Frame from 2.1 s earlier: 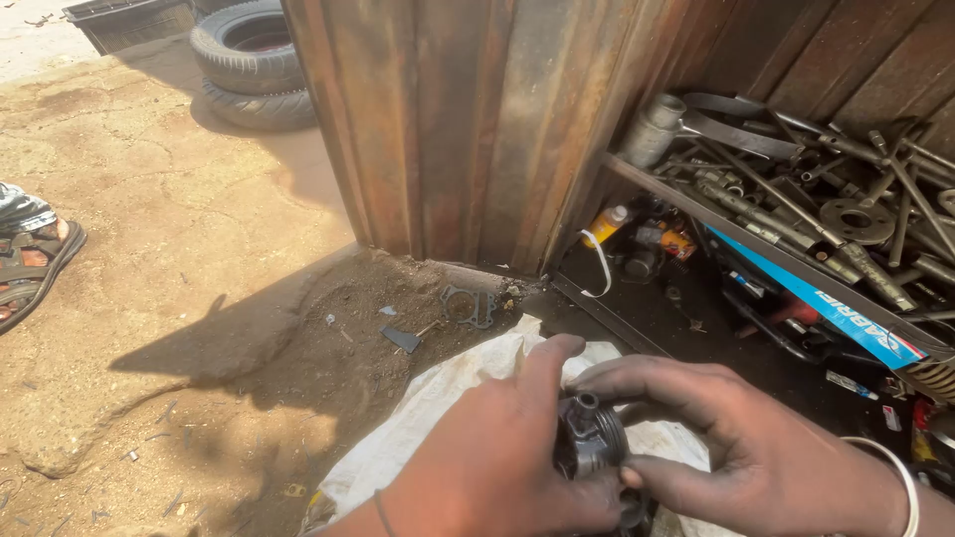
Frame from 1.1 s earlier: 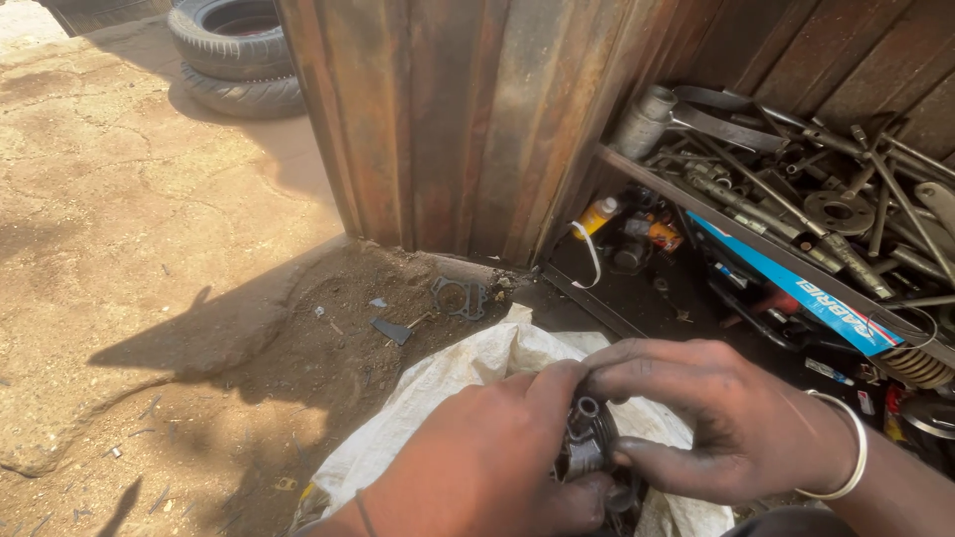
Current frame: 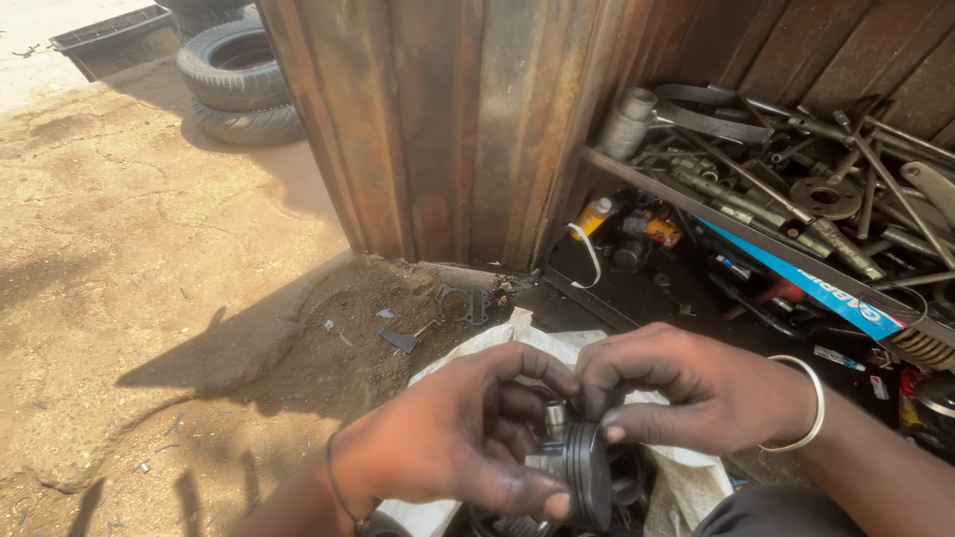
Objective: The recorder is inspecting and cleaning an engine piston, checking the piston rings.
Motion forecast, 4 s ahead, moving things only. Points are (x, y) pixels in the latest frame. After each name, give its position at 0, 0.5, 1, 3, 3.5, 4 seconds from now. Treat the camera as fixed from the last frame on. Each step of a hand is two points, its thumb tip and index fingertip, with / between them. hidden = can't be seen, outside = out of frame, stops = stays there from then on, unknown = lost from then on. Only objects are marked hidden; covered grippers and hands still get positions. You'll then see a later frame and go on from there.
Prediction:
engine piston with wrist pin: (573, 468) (564, 417) (559, 413) (442, 396) hidden hidden
left hand: (549, 504)/(577, 397) (547, 437)/(547, 358) (556, 458)/(543, 349) (405, 381)/(410, 363) unknown
right hand: (610, 437)/(609, 425) (591, 385)/(579, 383) (593, 413)/(590, 402) outside outside outside

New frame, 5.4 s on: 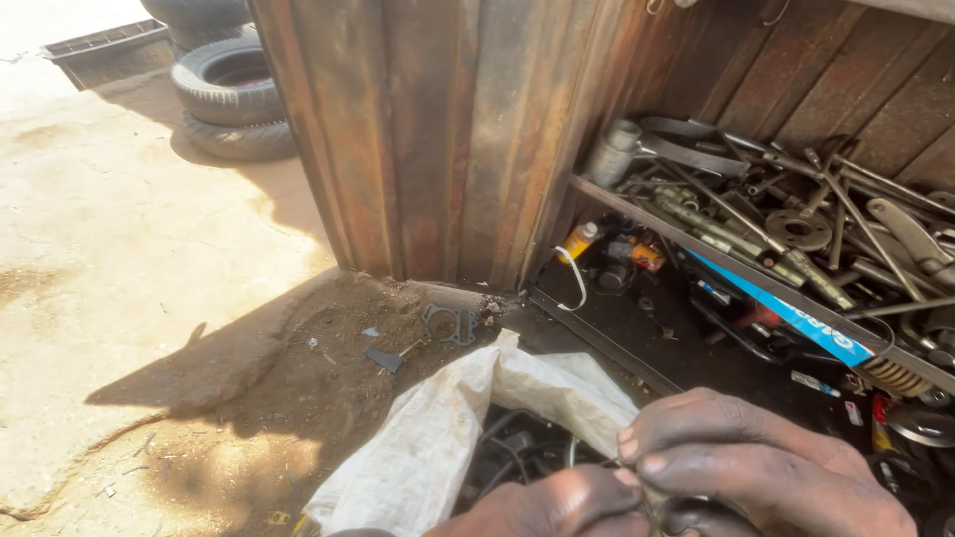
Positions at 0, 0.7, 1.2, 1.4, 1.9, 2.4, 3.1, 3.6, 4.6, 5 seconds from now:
engine piston with wrist pin: hidden hidden hidden (507, 471) (523, 434) (513, 427) (520, 412) (536, 399) (538, 415) (560, 431)
thin corrugated piston ring: hidden hidden (643, 469) (641, 392) (619, 355) (591, 390) (616, 425) (622, 416) (632, 451) (646, 490)
left hand: (588, 532)/(621, 492) outside/(641, 487) outside/(619, 482) (559, 458)/(521, 409) (559, 471)/(501, 370) (557, 457)/(480, 371) (556, 455)/(479, 358) (582, 439)/(501, 340) (591, 439)/(512, 341) (608, 452)/(534, 358)
right hand: (685, 509)/(655, 456) (694, 524)/(672, 496) (695, 490)/(670, 465) (683, 406)/(665, 384) (644, 400)/(636, 366) (600, 451)/(593, 413) (601, 500)/(592, 452) (613, 474)/(617, 444) (662, 482)/(648, 433) (685, 496)/(671, 451)

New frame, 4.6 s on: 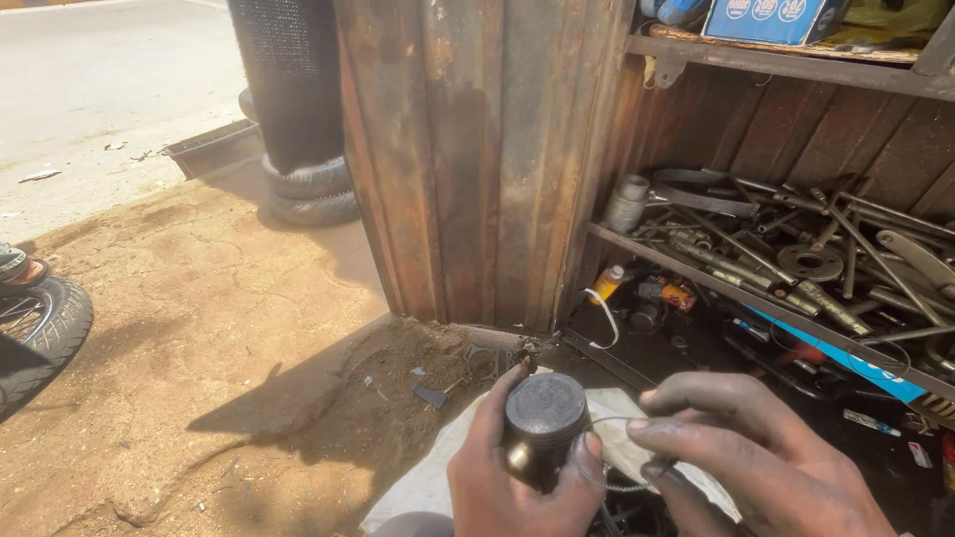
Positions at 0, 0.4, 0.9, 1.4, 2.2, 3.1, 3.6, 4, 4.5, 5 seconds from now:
engine piston with wrist pin: (545, 424) (562, 437) (582, 460) (575, 452) (590, 481) (569, 483) (573, 482) (573, 484) (575, 482) (577, 503)
thin corrugated piston ring: (624, 453) (634, 485) (658, 481) (664, 488) (635, 444) (599, 467) (599, 472) (598, 478) (620, 490) (630, 506)
left hand: (586, 441)/(524, 364) (600, 451)/(542, 378) (610, 482)/(572, 387) (610, 467)/(545, 381) (527, 413)/(571, 432) (582, 500)/(528, 426) (589, 489)/(532, 426) (577, 480)/(536, 430) (581, 485)/(536, 430) (596, 504)/(541, 440)
right hand: (653, 482)/(634, 436) (671, 492)/(650, 449) (653, 474)/(635, 446) (662, 462)/(646, 441) (663, 446)/(641, 427) (627, 494)/(617, 473) (632, 500)/(620, 475) (629, 512)/(613, 485) (653, 523)/(632, 486) (652, 529)/(628, 493)

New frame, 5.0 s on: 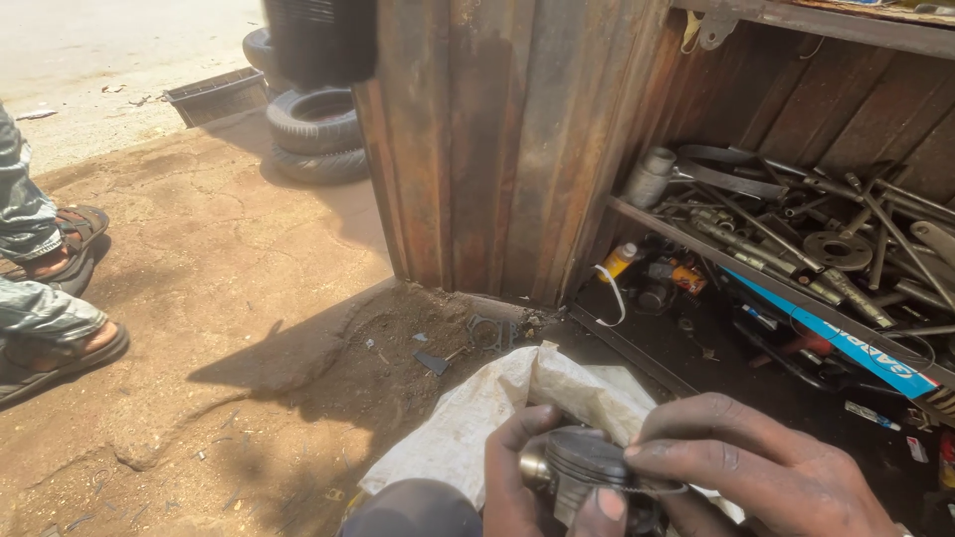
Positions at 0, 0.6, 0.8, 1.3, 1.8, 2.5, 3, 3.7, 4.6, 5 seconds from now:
engine piston with wrist pin: (582, 471) (578, 470) (573, 469) (571, 473) (571, 471) (562, 466) (564, 468) (566, 468) (577, 488) (567, 498)
thin corrugated piston ring: (639, 477) (636, 507) hidden hidden hidden hidden hidden hidden hidden hidden
left hand: (604, 472)/(546, 407) (615, 477)/(540, 416) (610, 472)/(539, 416) (597, 479)/(530, 402) (592, 483)/(533, 402) (581, 472)/(517, 395) (577, 479)/(515, 391) (557, 483)/(524, 391) (601, 489)/(535, 406) (570, 483)/(566, 446)
right hand: (660, 501)/(638, 464) (683, 521)/(641, 458) (672, 510)/(632, 455) (659, 526)/(616, 461) (654, 531)/(614, 460) (639, 524)/(599, 454) (635, 534)/(613, 488) outside/(618, 496) (629, 510)/(602, 440) (620, 503)/(584, 436)

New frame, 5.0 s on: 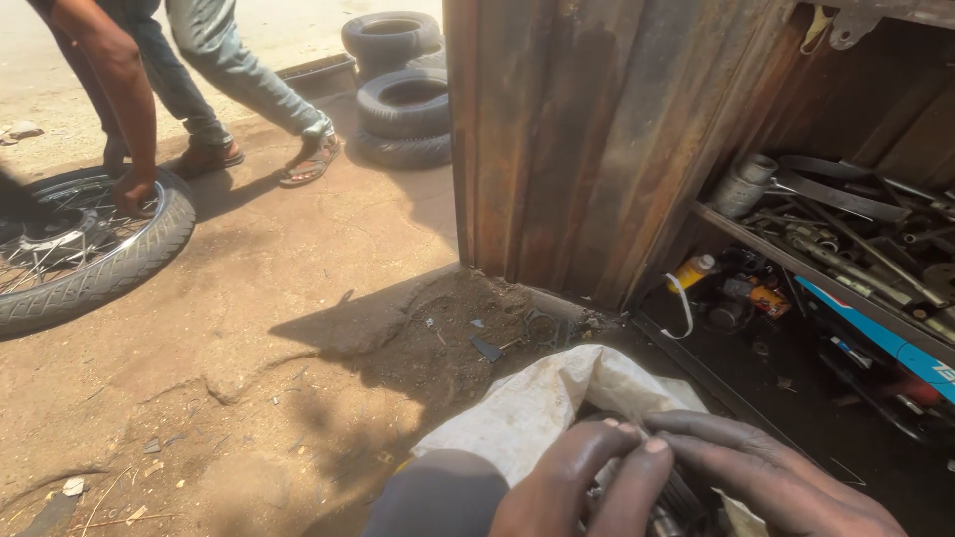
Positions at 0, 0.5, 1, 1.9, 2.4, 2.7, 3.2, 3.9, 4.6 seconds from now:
engine piston with wrist pin: (649, 495) (635, 500) (628, 503) (623, 488) (587, 422) (590, 413) (588, 402) (570, 377) (571, 369)
right hand: (702, 513)/(666, 439) (719, 533)/(681, 500) (682, 530)/(678, 524) (661, 505)/(689, 503) (643, 507)/(629, 440) (628, 474)/(627, 435) (635, 449)/(638, 427) (625, 453)/(624, 424) (625, 452)/(611, 421)

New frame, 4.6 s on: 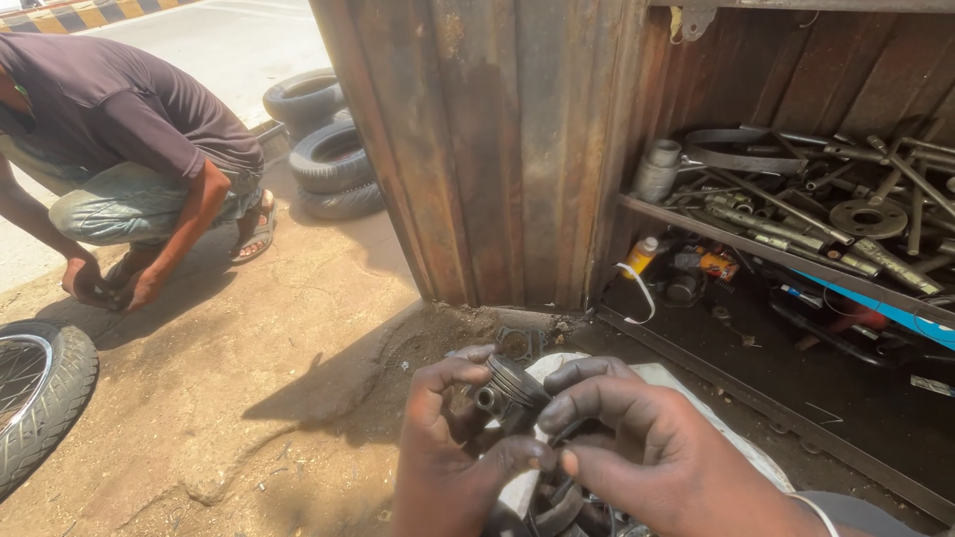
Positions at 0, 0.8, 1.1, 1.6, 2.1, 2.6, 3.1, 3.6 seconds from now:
engine piston with wrist pin: (500, 397) (497, 391) (499, 388) (508, 393) (524, 399) (526, 398) (519, 407) (516, 418)
left hand: (544, 453)/(480, 372) (526, 439)/(480, 370) (518, 431)/(474, 364) (514, 421)/(485, 360) (533, 432)/(516, 354) (527, 420)/(516, 354) (509, 401)/(504, 348) (502, 384)/(509, 398)
right hand: (561, 464)/(546, 436) (554, 464)/(528, 431) (559, 458)/(542, 429) (559, 451)/(541, 338) (543, 443)/(515, 368) (540, 443)/(516, 371) (542, 463)/(517, 372) (538, 477)/(516, 385)

